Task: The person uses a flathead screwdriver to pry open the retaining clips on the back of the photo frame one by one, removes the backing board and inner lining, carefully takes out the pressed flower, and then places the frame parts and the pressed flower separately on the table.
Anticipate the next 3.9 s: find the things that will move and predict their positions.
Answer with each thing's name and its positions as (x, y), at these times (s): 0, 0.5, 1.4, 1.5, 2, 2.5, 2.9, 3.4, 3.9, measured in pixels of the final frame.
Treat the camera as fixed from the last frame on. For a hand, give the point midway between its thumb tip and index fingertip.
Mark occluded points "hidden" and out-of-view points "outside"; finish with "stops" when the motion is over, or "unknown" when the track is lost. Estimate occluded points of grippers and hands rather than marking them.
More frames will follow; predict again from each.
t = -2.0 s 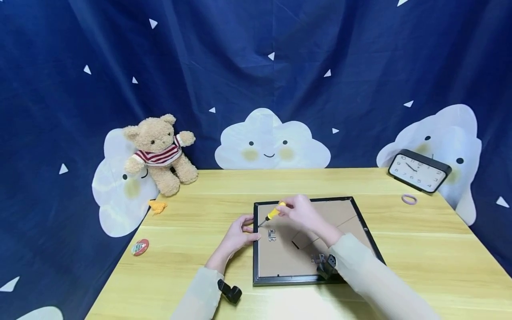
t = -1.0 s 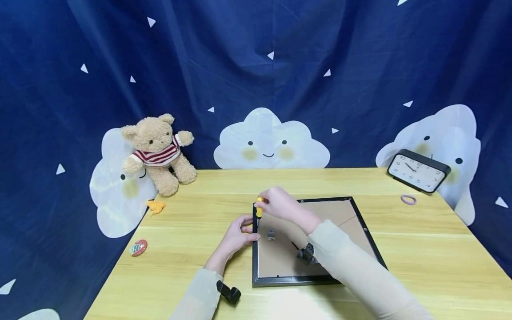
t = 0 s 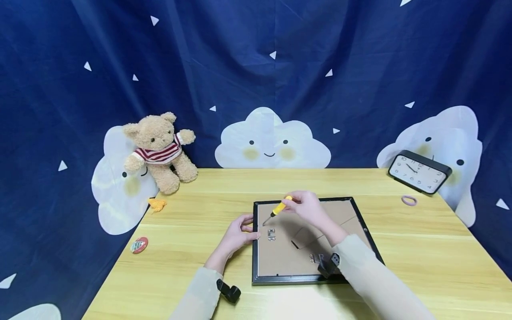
yellow-handled flathead screwdriver: (277, 210) (309, 209) (349, 214) (349, 214) (355, 208) (354, 210) (359, 204) (355, 198) (351, 197)
left hand: (256, 226) (255, 223) (253, 210) (253, 210) (246, 226) (243, 238) (241, 228) (232, 244) (241, 246)
right hand: (281, 203) (320, 204) (368, 213) (369, 213) (375, 210) (373, 211) (377, 207) (371, 199) (366, 199)

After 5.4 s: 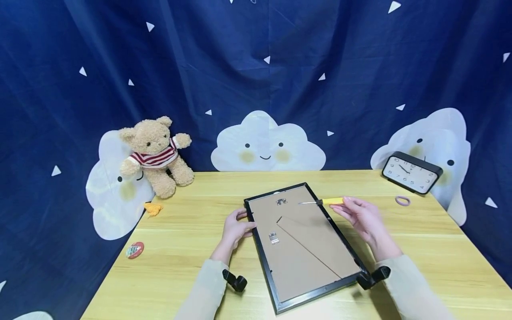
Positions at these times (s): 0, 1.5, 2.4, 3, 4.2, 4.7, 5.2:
yellow-handled flathead screwdriver: (325, 202) (283, 205) (283, 203) (280, 201) (280, 202) (277, 199) (269, 196)
right hand: (342, 200) (294, 201) (293, 198) (289, 196) (289, 199) (282, 195) (271, 190)

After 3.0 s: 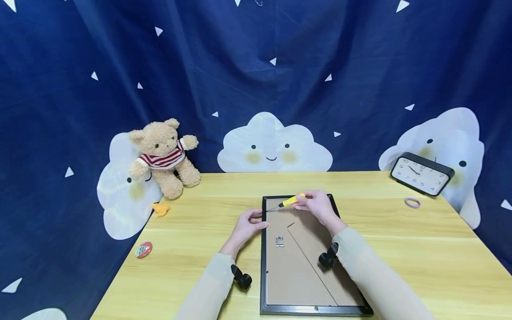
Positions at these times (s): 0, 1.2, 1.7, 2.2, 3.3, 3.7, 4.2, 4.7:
yellow-handled flathead screwdriver: (286, 203) (287, 203) (283, 200) (275, 197) (276, 197) (271, 196) (266, 197) (283, 196)
right hand: (295, 197) (296, 200) (288, 196) (277, 191) (278, 193) (269, 192) (264, 192) (287, 189)

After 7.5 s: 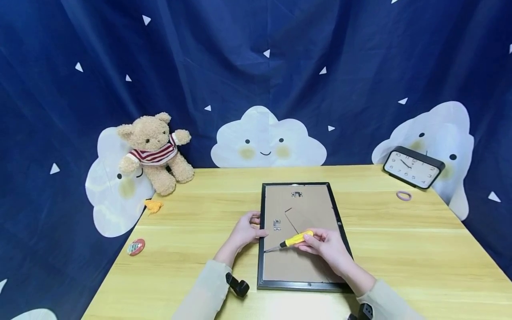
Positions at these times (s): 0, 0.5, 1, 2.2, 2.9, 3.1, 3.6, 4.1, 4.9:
yellow-handled flathead screwdriver: (290, 243) (287, 243) (290, 239) (274, 238) (291, 246) (289, 243) (278, 238) (269, 237) (292, 225)
left hand: (265, 224) (264, 236) (264, 229) stops
right hand: (301, 238) (298, 237) (300, 235) (274, 230) (302, 242) (297, 239) (280, 233) (268, 233) (298, 216)

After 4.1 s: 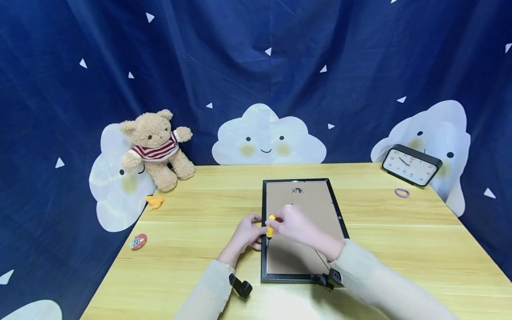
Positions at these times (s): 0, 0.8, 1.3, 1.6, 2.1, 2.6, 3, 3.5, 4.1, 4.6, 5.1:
black photo frame with brown backing: (305, 227) (305, 227) (304, 227) (304, 226) (303, 225) (301, 228) (301, 227) (302, 228) (301, 225) (298, 219) (301, 217)
yellow-handled flathead screwdriver: (270, 231) (292, 220) (329, 214) (337, 213) (342, 210) (345, 205) (348, 197) (350, 189) (347, 191) (358, 203) (334, 207)
left hand: (264, 226) (265, 226) (265, 228) (265, 226) (264, 217) (264, 213) (250, 221) (242, 249) (239, 247) (239, 222) (246, 218)
right hand: (269, 228) (298, 211) (343, 208) (353, 208) (359, 207) (361, 205) (364, 199) (365, 191) (362, 193) (373, 204) (352, 204)

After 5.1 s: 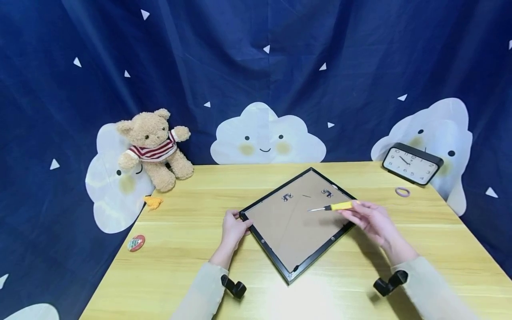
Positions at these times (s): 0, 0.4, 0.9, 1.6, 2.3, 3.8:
yellow-handled flathead screwdriver: (334, 207) (300, 224) (293, 228) (310, 216) (387, 206) (392, 220)
left hand: (244, 218) (248, 214) (249, 211) (248, 206) (250, 214) (246, 205)
right hand: (352, 205) (312, 217) (304, 220) (323, 211) (407, 211) (404, 238)

